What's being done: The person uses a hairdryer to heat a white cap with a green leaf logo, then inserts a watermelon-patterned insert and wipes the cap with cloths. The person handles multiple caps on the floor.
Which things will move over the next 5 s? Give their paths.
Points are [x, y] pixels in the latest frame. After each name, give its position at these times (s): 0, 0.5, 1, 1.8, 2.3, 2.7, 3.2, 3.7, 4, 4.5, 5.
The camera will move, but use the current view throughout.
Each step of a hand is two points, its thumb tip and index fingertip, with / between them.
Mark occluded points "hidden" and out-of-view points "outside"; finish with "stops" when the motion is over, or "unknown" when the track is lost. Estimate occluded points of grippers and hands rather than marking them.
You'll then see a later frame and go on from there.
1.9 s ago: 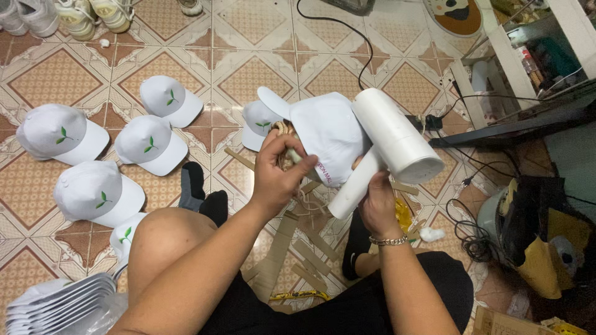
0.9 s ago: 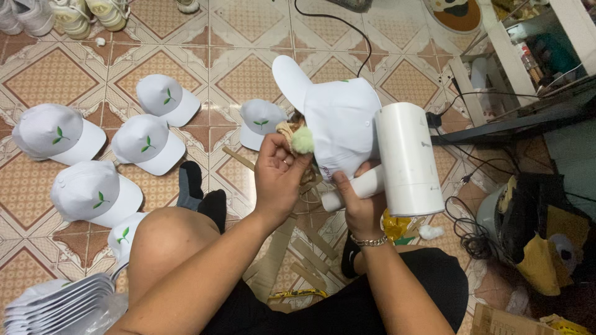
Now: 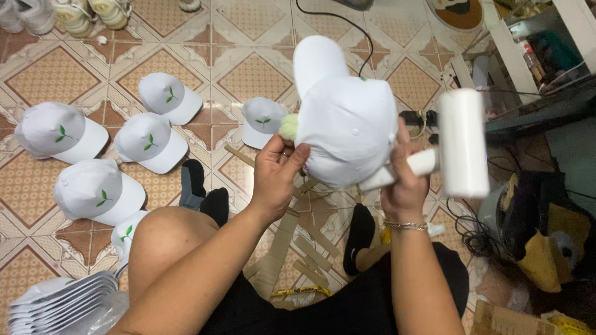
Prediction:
white cap with green leaf logo: [343, 121] [351, 129] [346, 138] [295, 114] [290, 114] [299, 114] stops
white handheld steamer dryer: [456, 149] [442, 152] [425, 139] [405, 145] [361, 158] [358, 159] [362, 155] [371, 143] [377, 141] [364, 159] [365, 160]
green and brown plush insert: [290, 128] [295, 132] [300, 136] [281, 155] [266, 132] stops
left hand: [306, 146]/[308, 135] [315, 149]/[311, 130] [309, 155]/[317, 159] [270, 132]/[278, 137] [284, 137]/[290, 143] [295, 142]/[298, 149] [294, 145]/[297, 152] [291, 145]/[294, 154] stops
right hand: [399, 144]/[401, 149] [392, 159]/[394, 166] [387, 149]/[377, 142] [395, 170]/[380, 154] [344, 190]/[347, 183] [343, 187]/[348, 171] [346, 187]/[351, 168] [350, 184]/[355, 166] [354, 183]/[353, 168] [354, 196]/[356, 174] [354, 194]/[359, 168]

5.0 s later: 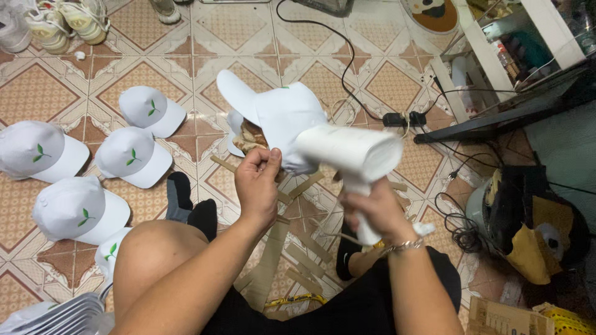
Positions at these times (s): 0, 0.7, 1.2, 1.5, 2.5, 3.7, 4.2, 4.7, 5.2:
white cap with green leaf logo: [281, 119] [293, 123] [282, 118] [283, 112] [285, 117] [274, 114] [276, 111] [280, 110] [272, 107]
white handheld steamer dryer: [350, 160] [402, 138] [355, 151] [336, 163] [340, 161] [360, 147] [347, 163] [338, 162] [355, 154]
green and brown plush insert: [251, 137] [287, 173] [256, 144] [254, 139] [252, 136] [243, 137] stops
left hand: [276, 150]/[278, 160] [264, 142]/[268, 151] [275, 150]/[280, 163] [278, 150]/[282, 163] [283, 153]/[281, 166] [263, 147]/[268, 158] [256, 145]/[263, 153] stops
right hand: [341, 194]/[345, 168] [371, 174]/[371, 161] [336, 187]/[341, 172] [325, 193]/[329, 171] [333, 192]/[334, 176] [332, 190]/[334, 175] [331, 199]/[335, 178] [324, 199]/[327, 181] [335, 200]/[336, 182]

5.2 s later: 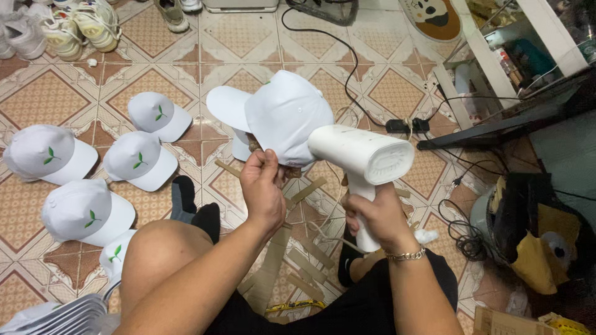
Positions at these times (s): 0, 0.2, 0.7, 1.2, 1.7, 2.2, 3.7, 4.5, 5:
white cap with green leaf logo: [282, 115] [283, 116] [297, 126] [332, 154] [337, 155] [319, 143] [305, 137] [327, 164] [327, 168]
white handheld steamer dryer: [361, 162] [352, 166] [411, 145] [412, 144] [408, 148] [417, 148] [376, 178] [393, 151] [393, 151]
green and brown plush insert: [255, 145] [254, 145] [299, 175] [319, 198] [332, 203] [317, 189] [307, 179] [308, 175] [302, 183]
left hand: [266, 151]/[274, 162] [268, 151]/[274, 163] [265, 149]/[272, 158] [283, 150]/[292, 147] [309, 170]/[318, 163] [301, 162]/[304, 145] [295, 153]/[291, 138] [300, 163]/[285, 152] [310, 168]/[314, 167]
right hand: [341, 206]/[343, 188] [340, 205]/[341, 185] [373, 173]/[380, 163] [388, 157]/[378, 148] [380, 164]/[373, 147] [376, 163]/[378, 161] [356, 214]/[361, 198] [368, 163]/[362, 163] [367, 165]/[367, 159]

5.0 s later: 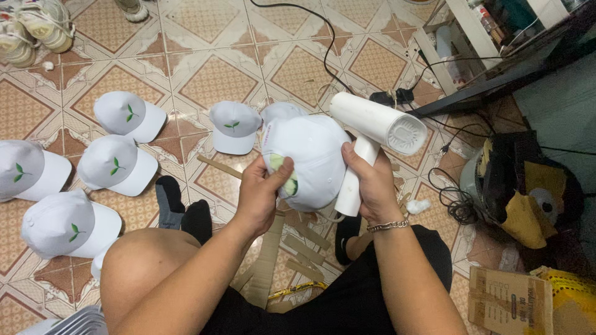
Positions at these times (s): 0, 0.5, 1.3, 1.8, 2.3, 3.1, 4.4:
white cap with green leaf logo: [307, 156] [265, 126] [270, 127] [270, 126] [255, 120] [252, 122] [249, 115]
white handheld steamer dryer: [374, 130] [355, 154] [342, 162] [393, 146] [351, 156] [350, 158] [386, 151]
green and brown plush insert: [283, 175] [249, 151] [257, 157] [226, 152] [227, 154] [217, 153] [285, 161]
left hand: [289, 159]/[293, 156] [251, 136]/[250, 128] [264, 146]/[254, 128] [213, 136]/[235, 124] [208, 138]/[225, 128] [201, 138]/[219, 129] [189, 138]/[222, 122]
right hand: [349, 148]/[349, 141] [337, 197]/[343, 178] [333, 203]/[334, 178] [359, 184]/[367, 168] [328, 202]/[330, 188] [330, 201]/[332, 185] [352, 189]/[357, 174]

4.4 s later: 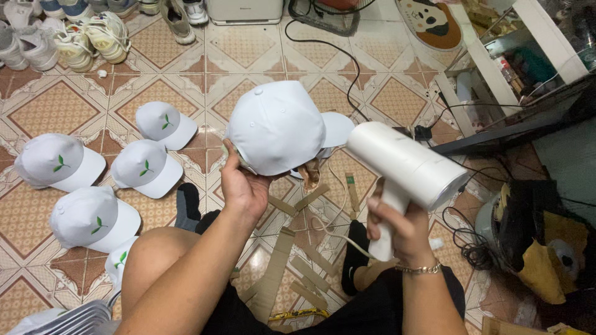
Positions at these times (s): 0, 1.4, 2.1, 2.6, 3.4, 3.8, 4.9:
white handheld steamer dryer: [405, 171] [355, 186] [416, 174] [398, 176] [356, 189] [351, 190] [352, 191]
green and brown plush insert: [307, 173] [259, 160] [250, 150] [252, 151] [265, 160] stops
left hand: [225, 142]/[254, 132] [253, 147]/[262, 147] [239, 138]/[249, 133] [243, 140]/[254, 138] [258, 145]/[266, 142] [262, 147]/[268, 148] [260, 146]/[266, 148]
right hand: [371, 203]/[375, 190] [339, 219]/[344, 203] [398, 222]/[395, 206] [375, 220]/[370, 194] [343, 225]/[348, 205] [344, 222]/[350, 199] [343, 224]/[347, 207]

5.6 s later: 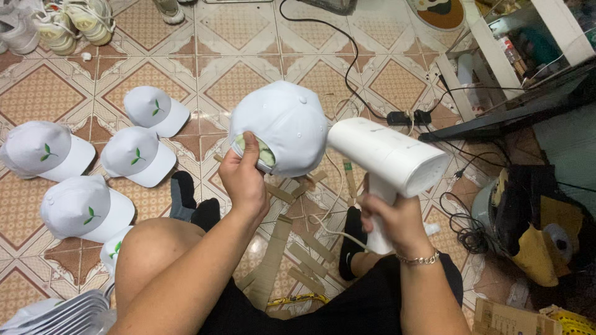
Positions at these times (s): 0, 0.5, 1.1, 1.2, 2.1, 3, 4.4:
white cap with green leaf logo: [280, 128] [281, 124] [283, 120] [280, 128] [304, 156] [298, 148] [273, 138]
white handheld steamer dryer: [386, 163] [365, 167] [341, 179] [365, 162] [385, 147] [409, 154] [364, 157]
green and brown plush insert: [257, 151] [267, 153] [263, 152] [258, 148] [259, 178] hidden hidden
left hand: [247, 134]/[262, 141] [258, 139]/[270, 147] [257, 136]/[268, 147] [247, 128]/[260, 139] [238, 142]/[285, 130] [239, 131]/[268, 123] [256, 134]/[257, 122]
right hand: [361, 196]/[368, 185] [341, 204]/[345, 189] [335, 216]/[341, 195] [347, 199]/[353, 182] [358, 163]/[361, 158] [373, 178]/[377, 163] [334, 196]/[341, 191]

